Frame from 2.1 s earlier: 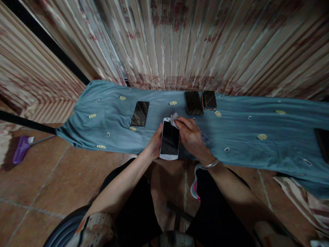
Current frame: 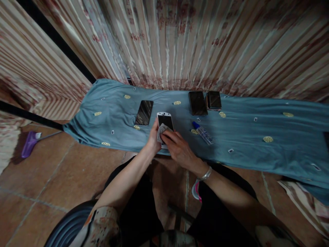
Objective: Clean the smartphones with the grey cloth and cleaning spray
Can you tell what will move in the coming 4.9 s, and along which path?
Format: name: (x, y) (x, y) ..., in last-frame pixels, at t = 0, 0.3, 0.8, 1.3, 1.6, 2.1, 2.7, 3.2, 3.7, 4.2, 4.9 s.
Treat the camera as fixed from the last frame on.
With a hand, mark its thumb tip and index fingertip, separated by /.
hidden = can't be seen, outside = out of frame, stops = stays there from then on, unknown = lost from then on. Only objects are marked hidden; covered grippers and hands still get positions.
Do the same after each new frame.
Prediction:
white smartphone: (166, 130) (168, 132) (167, 130) (171, 135) (172, 138) (175, 138) (168, 132) (160, 127) (158, 126) (160, 127) (163, 128)
grey cloth: (162, 132) (164, 128) (164, 133) (168, 126) (170, 122) (175, 120) (173, 123) (168, 131) (165, 135) (159, 136) (162, 135)
left hand: (158, 119)/(167, 122) (160, 121)/(168, 123) (159, 120)/(169, 122) (164, 124)/(171, 123) (167, 126)/(174, 121) (169, 124)/(177, 122) (161, 120)/(174, 118) (152, 115)/(165, 114) (149, 116)/(164, 114) (150, 117)/(166, 117) (154, 119)/(169, 121)
right hand: (167, 143)/(157, 137) (169, 139)/(160, 132) (169, 143)/(159, 137) (172, 136)/(163, 126) (175, 133)/(166, 122) (180, 129)/(172, 118) (179, 132)/(170, 122) (174, 141)/(166, 131) (169, 147)/(160, 138) (164, 148)/(155, 141) (167, 146)/(159, 138)

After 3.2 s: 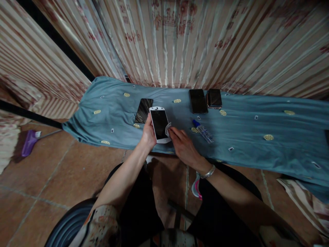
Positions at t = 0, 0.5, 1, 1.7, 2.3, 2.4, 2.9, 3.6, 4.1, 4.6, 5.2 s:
white smartphone: (160, 125) (158, 124) (160, 125) (163, 127) (172, 136) (173, 138) (175, 137) (168, 130) (164, 126) stops
grey cloth: (168, 130) (165, 134) (159, 135) (162, 134) (169, 122) (170, 121) (176, 119) (174, 121) (170, 131) (163, 136) (161, 136)
left hand: (152, 113)/(165, 112) (149, 115)/(164, 113) (150, 115)/(166, 115) (154, 118)/(169, 119) unknown
right hand: (174, 140)/(166, 130) (169, 145)/(160, 137) (164, 146)/(155, 139) (167, 144)/(159, 137) (174, 133)/(165, 123) (176, 131)/(166, 121) (182, 128)/(174, 116) (181, 131)/(171, 121) (177, 142)/(167, 132) (167, 149)/(157, 140) (165, 149)/(155, 140)

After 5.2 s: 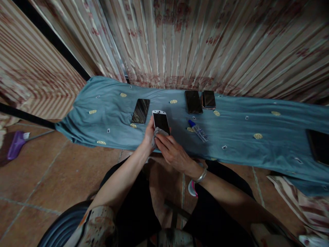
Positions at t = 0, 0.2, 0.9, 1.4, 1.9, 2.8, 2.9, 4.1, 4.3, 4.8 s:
white smartphone: (161, 126) (161, 126) (167, 138) (170, 137) (163, 131) (154, 126) (152, 126) (158, 129) (159, 129) (164, 127)
grey cloth: (157, 135) (157, 135) (165, 122) (172, 119) (172, 122) (166, 136) (165, 138) (157, 131) (158, 130) (165, 127)
left hand: (153, 117)/(167, 120) (153, 117)/(162, 121) (165, 126)/(170, 122) (167, 123)/(175, 123) (157, 119)/(166, 119) (145, 115)/(159, 114) (143, 114)/(157, 113) (153, 116)/(158, 118) (153, 116)/(160, 117) (155, 117)/(161, 114)
right hand: (162, 148)/(152, 140) (162, 147)/(152, 138) (169, 131)/(161, 122) (177, 124)/(169, 117) (172, 125)/(167, 119) (167, 135)/(160, 131) (166, 138)/(160, 134) (159, 134)/(153, 129) (160, 132)/(156, 126) (167, 126)/(163, 122)

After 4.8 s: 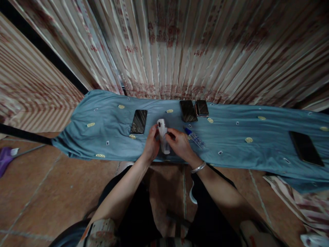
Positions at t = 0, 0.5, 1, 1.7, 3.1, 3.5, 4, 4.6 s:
white smartphone: (163, 137) (165, 135) (162, 135) (164, 135) (167, 139) (156, 133) (150, 133) (153, 137)
grey cloth: (164, 137) (169, 136) (169, 137) (172, 137) (166, 121) (156, 137) (151, 140) (149, 136)
left hand: (154, 127)/(159, 125) (155, 127)/(157, 123) (153, 127)/(150, 121) (153, 128)/(173, 132) (162, 132)/(171, 131) (147, 131)/(160, 128) (140, 129)/(156, 126) (145, 134)/(156, 130)
right hand: (166, 135)/(162, 132) (170, 132)/(167, 133) (170, 131)/(169, 131) (172, 130)/(170, 130) (171, 135)/(162, 126) (161, 150)/(148, 143) (157, 153)/(147, 149) (156, 147)/(145, 137)

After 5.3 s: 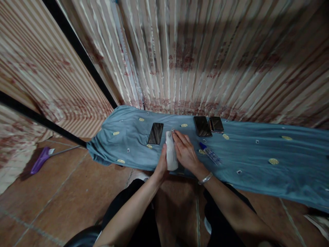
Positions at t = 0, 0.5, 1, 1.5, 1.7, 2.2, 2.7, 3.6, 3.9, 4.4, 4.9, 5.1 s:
white smartphone: (172, 150) (166, 147) (159, 144) (156, 145) (159, 144) (166, 148) (172, 153) (171, 150) (166, 146) (162, 144) (158, 142) (157, 143)
grey cloth: (172, 136) (171, 138) (164, 146) (159, 156) (159, 156) (163, 147) (169, 138) (175, 139) (173, 145) (167, 147) (165, 151) (163, 154)
left hand: (166, 144)/(173, 139) (159, 142)/(169, 137) (151, 140)/(163, 136) (148, 140)/(162, 138) (152, 140)/(164, 141) (160, 144)/(168, 140) (167, 146)/(173, 141) (164, 143)/(175, 144) (159, 141)/(171, 139) (155, 138)/(166, 137) (149, 138)/(162, 137) (149, 139)/(163, 137)
right hand: (176, 144)/(170, 132) (174, 146)/(168, 135) (170, 155)/(160, 145) (164, 167)/(154, 158) (166, 166)/(154, 157) (170, 156)/(160, 145) (173, 148)/(167, 136) (178, 144)/(172, 133) (175, 148)/(168, 138) (172, 154)/(163, 144) (169, 159)/(160, 151) (167, 163)/(157, 155)

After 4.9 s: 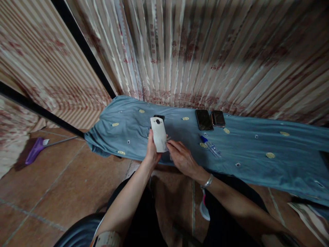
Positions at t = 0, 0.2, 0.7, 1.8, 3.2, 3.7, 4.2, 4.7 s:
white smartphone: (159, 134) (159, 135) (164, 137) (175, 147) (171, 140) (167, 138) stops
grey cloth: (167, 143) (165, 146) (165, 145) (174, 131) (178, 134) (175, 139) (173, 142) (173, 154)
left hand: (151, 130)/(164, 129) (150, 131)/(165, 129) (155, 131)/(171, 134) (170, 140)/(176, 135) (164, 134)/(174, 132) (160, 132)/(172, 130) stops
right hand: (171, 151)/(162, 143) (169, 155)/(159, 147) (169, 157)/(158, 149) (177, 137)/(170, 127) (180, 136)/(174, 128) (177, 139)/(171, 138) (177, 146)/(170, 145) (175, 155)/(169, 152)

